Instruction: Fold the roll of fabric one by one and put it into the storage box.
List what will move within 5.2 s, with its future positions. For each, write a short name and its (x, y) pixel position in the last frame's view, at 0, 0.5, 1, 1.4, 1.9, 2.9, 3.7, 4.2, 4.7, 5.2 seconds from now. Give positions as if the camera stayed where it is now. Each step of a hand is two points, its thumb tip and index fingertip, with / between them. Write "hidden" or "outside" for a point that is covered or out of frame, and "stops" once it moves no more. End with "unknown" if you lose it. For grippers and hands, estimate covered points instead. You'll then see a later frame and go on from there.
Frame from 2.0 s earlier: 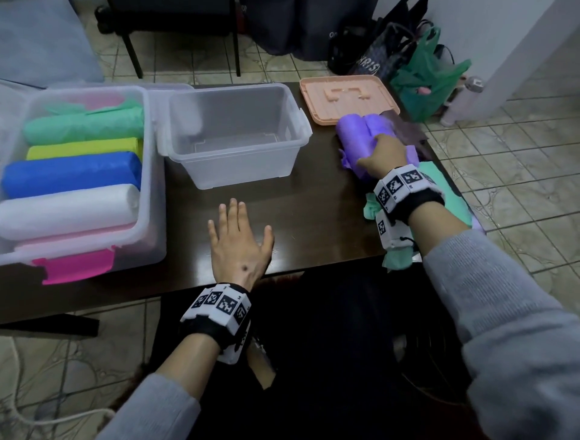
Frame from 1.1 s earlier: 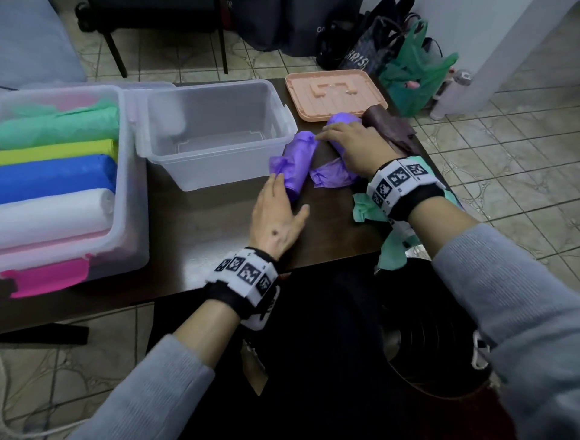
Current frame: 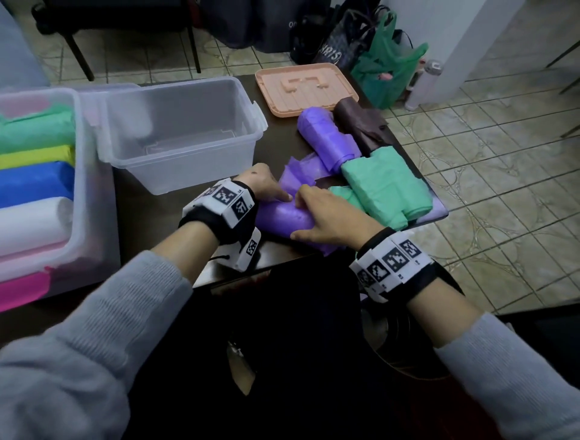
purple fabric roll: (292, 220) (304, 224) (312, 220) (310, 222) (307, 222) (296, 214) (288, 214) (284, 212) (284, 206) (276, 206)
left hand: (294, 198)/(275, 196) (297, 168)/(287, 167) (293, 139)/(285, 145) (297, 114)/(296, 98) (298, 193)/(296, 172) (291, 192)/(293, 188) (264, 224)/(277, 194) (268, 219)/(276, 191) (265, 206)/(270, 188) (250, 177)/(234, 173)
right hand: (289, 237)/(298, 208) (300, 237)/(292, 205) (313, 231)/(290, 198) (310, 238)/(297, 208) (305, 242)/(293, 207) (289, 216)/(301, 206) (283, 237)/(289, 203) (289, 209)/(290, 202) (265, 209)/(282, 203) (261, 208)/(267, 190)

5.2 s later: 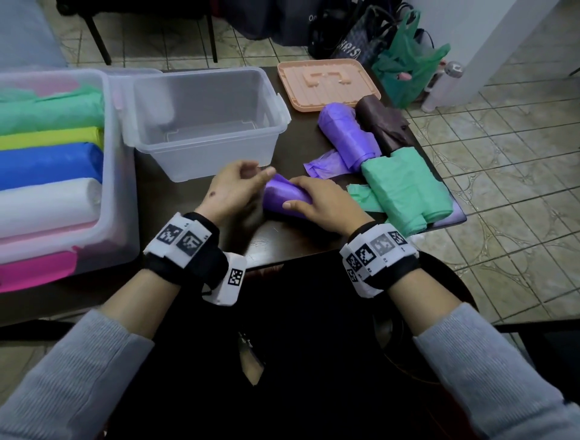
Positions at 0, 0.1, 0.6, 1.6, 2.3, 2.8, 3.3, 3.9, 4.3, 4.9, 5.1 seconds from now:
purple fabric roll: (297, 201) (295, 200) (284, 209) (204, 149) (206, 159) stops
mint green fabric roll: (394, 195) (394, 195) (394, 195) (394, 195) (394, 195) (394, 195) (394, 195) (394, 195) (394, 195) (374, 192) (373, 194)
left hand: (272, 169)/(255, 165) (258, 162)/(236, 168) (199, 136)/(195, 149) (205, 184)/(203, 172) (207, 184)/(205, 176) (208, 179)/(206, 174) (203, 154)/(205, 161) (200, 138)/(191, 144) (256, 174)/(249, 168) (290, 211)/(282, 190) (290, 211)/(281, 190)
right hand: (281, 202)/(287, 184) (281, 199)/(285, 183) (271, 204)/(273, 191) (191, 150)/(202, 138) (244, 144)/(250, 142) (271, 128)/(258, 109) (284, 134)/(277, 128) (279, 117)/(272, 123) (333, 145)/(330, 136) (363, 183)/(383, 181) (376, 174)/(374, 171)

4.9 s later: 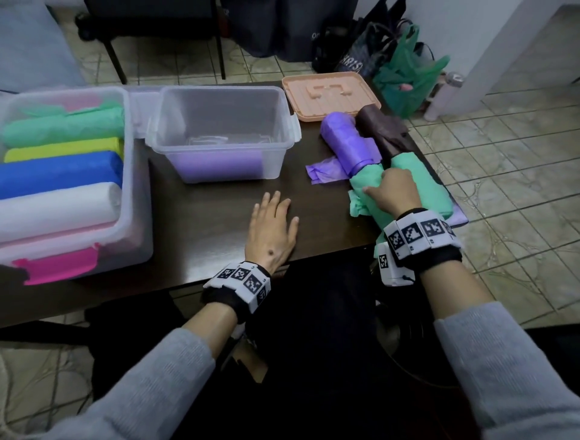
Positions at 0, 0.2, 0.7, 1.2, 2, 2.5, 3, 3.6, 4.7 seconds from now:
mint green fabric roll: (374, 194) (373, 197) (358, 208) (346, 205) (327, 206) (332, 227) (338, 236) (338, 233) (334, 233)
left hand: (295, 214)/(287, 194) (294, 214)/(286, 195) (294, 214)/(286, 194) (320, 202)/(310, 183) (308, 173)/(316, 171) (324, 174)/(317, 179) (329, 148)/(331, 153) (334, 144)/(341, 143) (329, 200)/(326, 173)
right hand: (365, 186)/(384, 184) (377, 177)/(374, 175) (346, 211)/(371, 193) (340, 173)/(343, 187) (359, 213)/(348, 185) (321, 243)/(319, 212) (327, 250)/(313, 222) (329, 249)/(314, 217) (330, 250)/(313, 222)

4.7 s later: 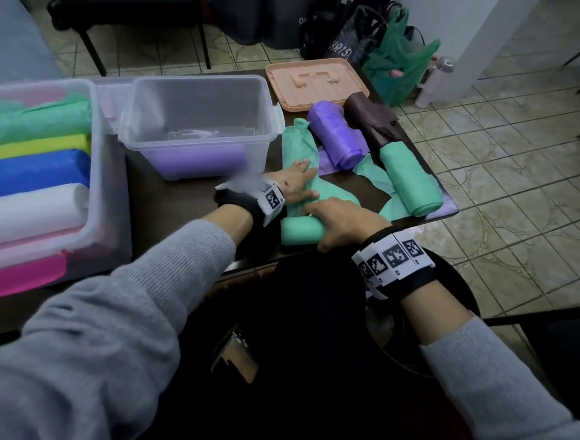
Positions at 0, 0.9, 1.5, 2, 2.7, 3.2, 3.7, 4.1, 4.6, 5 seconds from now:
mint green fabric roll: (320, 230) (314, 228) (312, 218) (310, 210) (304, 222) (311, 211) (299, 199) (299, 196) (295, 217) (300, 206)
left hand: (316, 194)/(313, 165) (311, 189)/(307, 159) (317, 175)/(315, 159) (303, 221)/(304, 192) (285, 225)/(293, 197) (289, 211)/(303, 189) (293, 193)/(297, 178) (281, 221)/(296, 181) (277, 237)/(289, 213) (282, 211)/(291, 188)
right hand: (318, 246)/(300, 218) (309, 248)/(304, 213) (304, 228)/(308, 206) (303, 204)/(309, 189) (306, 243)/(310, 209) (307, 217)/(312, 189) (311, 213)/(306, 180) (310, 208)/(309, 193) (292, 236)/(299, 205) (293, 215)/(297, 202)

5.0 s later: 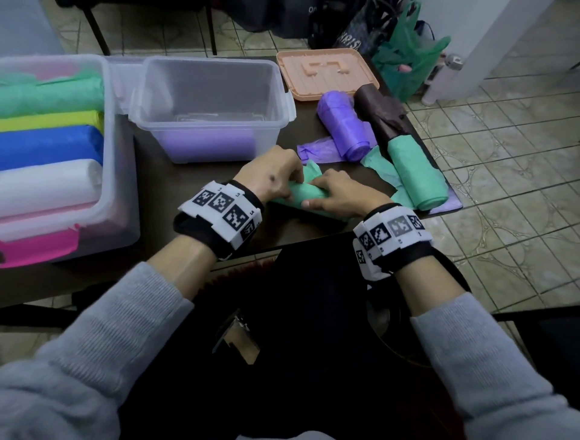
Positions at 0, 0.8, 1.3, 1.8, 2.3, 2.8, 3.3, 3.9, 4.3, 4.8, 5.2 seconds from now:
mint green fabric roll: (308, 194) (310, 191) (301, 193) (289, 141) (209, 107) (206, 115) (209, 117) stops
left hand: (289, 198)/(299, 176) (289, 193)/(303, 168) (233, 133)/(217, 154) (180, 131)/(165, 138) (185, 175)/(174, 163) (187, 177)/(174, 166) (186, 174)/(172, 167) (185, 155)/(170, 157) (185, 131)/(172, 130) (293, 164)/(269, 155) (313, 199)/(298, 172)
right hand: (301, 203)/(304, 191) (301, 194)/(300, 180) (292, 206)/(298, 181) (276, 153)/(283, 132) (199, 124)/(205, 87) (193, 119)/(201, 91) (254, 121)/(254, 122) (285, 117)/(287, 122) (281, 110)/(280, 125) (345, 130)/(342, 120) (419, 162)/(429, 164)

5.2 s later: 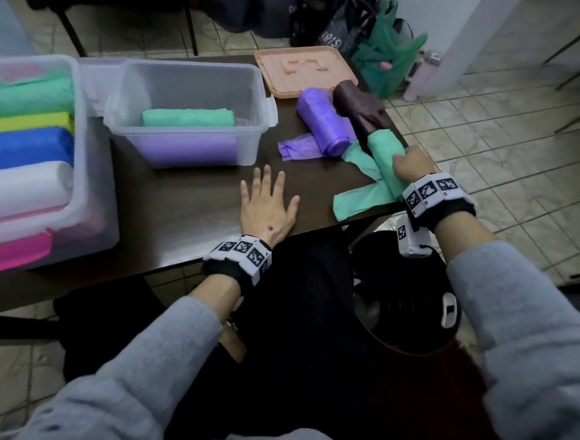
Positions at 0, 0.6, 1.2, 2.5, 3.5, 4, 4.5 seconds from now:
mint green fabric roll: (391, 161) (354, 182) (395, 112) (325, 198) (324, 204) (318, 205) (312, 216)
left hand: (295, 195)/(280, 169) (293, 194)/(279, 168) (291, 193)/(272, 168) (338, 132)/(313, 124) (313, 175)/(313, 165) (307, 184)/(309, 153) (309, 185)/(309, 154)
right hand: (397, 155)/(408, 156) (357, 157)/(369, 173) (376, 109)/(401, 101) (324, 220)/(321, 189) (326, 225)/(316, 201) (320, 229)/(297, 192) (302, 232)/(299, 209)

